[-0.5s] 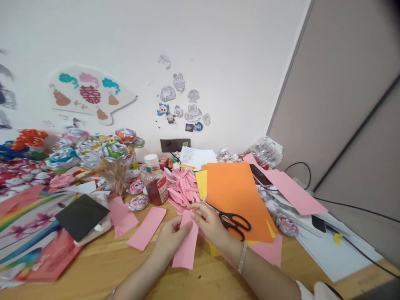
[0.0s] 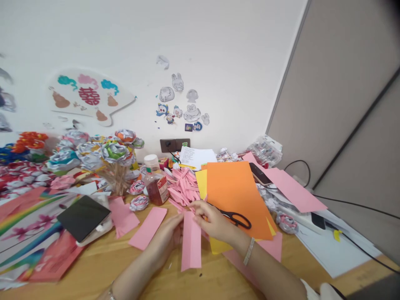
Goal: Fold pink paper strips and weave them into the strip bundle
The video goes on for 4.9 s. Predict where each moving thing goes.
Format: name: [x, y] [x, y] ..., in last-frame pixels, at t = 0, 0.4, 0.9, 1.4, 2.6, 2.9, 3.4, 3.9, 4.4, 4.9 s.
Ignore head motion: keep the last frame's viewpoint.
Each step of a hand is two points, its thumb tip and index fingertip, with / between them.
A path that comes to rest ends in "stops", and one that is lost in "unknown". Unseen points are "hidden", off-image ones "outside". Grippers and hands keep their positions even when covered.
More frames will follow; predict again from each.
pink paper strip: [191, 241] [196, 244] [201, 238] [203, 238] [201, 236] [199, 238] [198, 243] [198, 250] stops
left hand: [189, 211]/[198, 214] [193, 215]/[199, 221] [196, 217]/[196, 224] [195, 217]/[190, 229] [195, 213]/[192, 227] [194, 215]/[193, 227] [195, 221]/[194, 230] [197, 228]/[199, 232] [196, 225]/[197, 236] [196, 225]/[192, 237]
right hand: [196, 217]/[189, 208] [193, 218]/[188, 210] [195, 214]/[198, 219] [194, 214]/[198, 219] [195, 211]/[199, 215] [195, 212]/[199, 216] [193, 218]/[195, 222] [194, 222]/[196, 226] [192, 226]/[195, 224] [191, 227]/[197, 230]

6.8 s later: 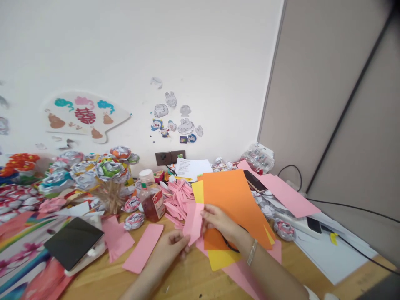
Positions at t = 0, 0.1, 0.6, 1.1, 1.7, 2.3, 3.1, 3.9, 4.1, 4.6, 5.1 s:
pink paper strip: [194, 223] [191, 222] [187, 243] [187, 246] [191, 248] [197, 248] [198, 247] [196, 261] [195, 258] [194, 251] [193, 244]
left hand: [192, 234]/[187, 248] [192, 233]/[188, 247] [186, 230]/[183, 243] [186, 234]/[184, 246] [185, 226]/[187, 241] [192, 232]/[190, 245] [194, 232]/[190, 247] [192, 237]/[190, 250] [192, 237]/[189, 252] [190, 231]/[187, 246] [189, 229]/[188, 241]
right hand: [200, 213]/[196, 215] [199, 216]/[196, 220] [193, 221]/[199, 234] [187, 231]/[185, 231] [190, 229]/[189, 231] [188, 233]/[186, 230] [187, 233]/[189, 232] [188, 237]/[188, 237] [190, 235]/[189, 236] [191, 230]/[196, 237] [194, 226]/[200, 234]

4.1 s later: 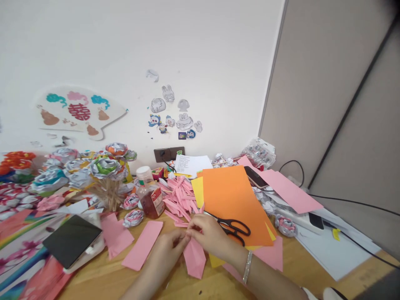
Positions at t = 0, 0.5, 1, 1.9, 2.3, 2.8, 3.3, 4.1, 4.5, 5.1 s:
pink paper strip: [194, 256] [193, 249] [192, 242] [186, 223] [186, 224] [185, 231] [185, 232] [188, 231] [186, 232] [189, 239]
left hand: [191, 235]/[188, 249] [189, 229]/[186, 244] [188, 226]/[187, 239] [180, 220]/[180, 221] [178, 222]/[181, 216] [181, 220]/[183, 224] [184, 225]/[188, 220] [187, 227]/[186, 226] [185, 227]/[184, 228] [189, 229]/[190, 229]
right hand: [189, 232]/[188, 234] [190, 227]/[195, 235] [193, 224]/[199, 232] [195, 217]/[194, 225] [197, 216]/[191, 213] [196, 221]/[190, 223] [194, 223]/[187, 219] [195, 220]/[195, 229] [195, 223]/[196, 230] [189, 231]/[189, 233]

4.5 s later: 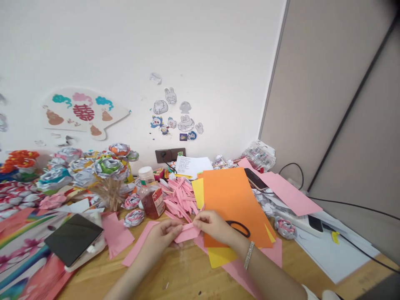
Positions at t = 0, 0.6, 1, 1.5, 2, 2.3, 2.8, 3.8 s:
pink paper strip: [187, 232] [189, 239] [189, 236] [190, 241] [190, 242] [189, 236] [190, 235] [179, 221]
left hand: [186, 227]/[185, 229] [189, 230]/[190, 229] [188, 228]/[186, 236] [188, 230]/[187, 239] [189, 232]/[186, 242] [186, 229]/[181, 240] [188, 230]/[179, 244] [182, 221]/[176, 220]
right hand: [195, 223]/[196, 230] [189, 232]/[189, 234] [192, 229]/[193, 234] [188, 232]/[189, 236] [187, 235]/[189, 241] [191, 229]/[193, 234] [196, 226]/[196, 230] [185, 232]/[184, 234]

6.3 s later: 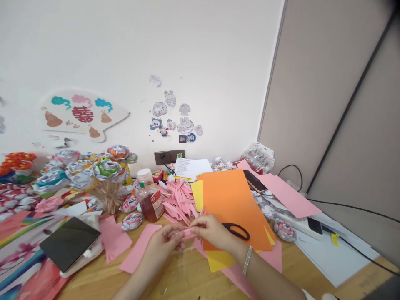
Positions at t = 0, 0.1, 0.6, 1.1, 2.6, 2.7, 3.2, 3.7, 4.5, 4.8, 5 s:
left hand: [187, 232]/[186, 232] [187, 232]/[186, 232] [186, 233]/[189, 229] [186, 231]/[188, 231] [185, 232]/[181, 247] [186, 232]/[186, 244] [190, 236]/[192, 235] [185, 232]/[186, 231] [184, 228]/[181, 230] [183, 226]/[179, 238] [179, 224]/[176, 239]
right hand: [191, 230]/[189, 233] [191, 230]/[189, 234] [191, 231]/[191, 235] [197, 228]/[197, 231] [198, 226]/[204, 232] [199, 224]/[204, 231] [192, 236]/[194, 238] [192, 232]/[188, 230] [190, 238]/[190, 236] [185, 240]/[187, 244] [185, 240]/[187, 245]

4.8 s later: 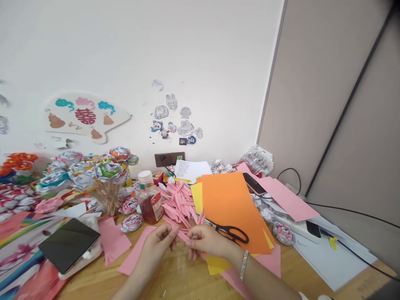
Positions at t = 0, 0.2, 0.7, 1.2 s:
left hand: [183, 228]/[179, 240] [179, 226]/[176, 241] [174, 223]/[173, 236] [182, 226]/[176, 238]
right hand: [185, 242]/[187, 247] [184, 242]/[186, 247] [185, 243]/[189, 253] [185, 242]/[193, 253]

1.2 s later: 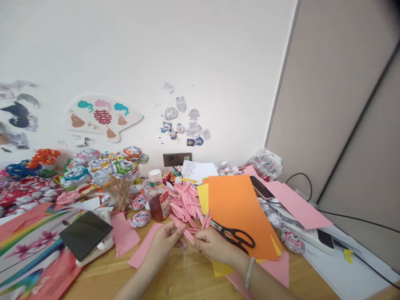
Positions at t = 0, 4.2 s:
right hand: [192, 241]/[199, 252] [208, 224]/[208, 229]

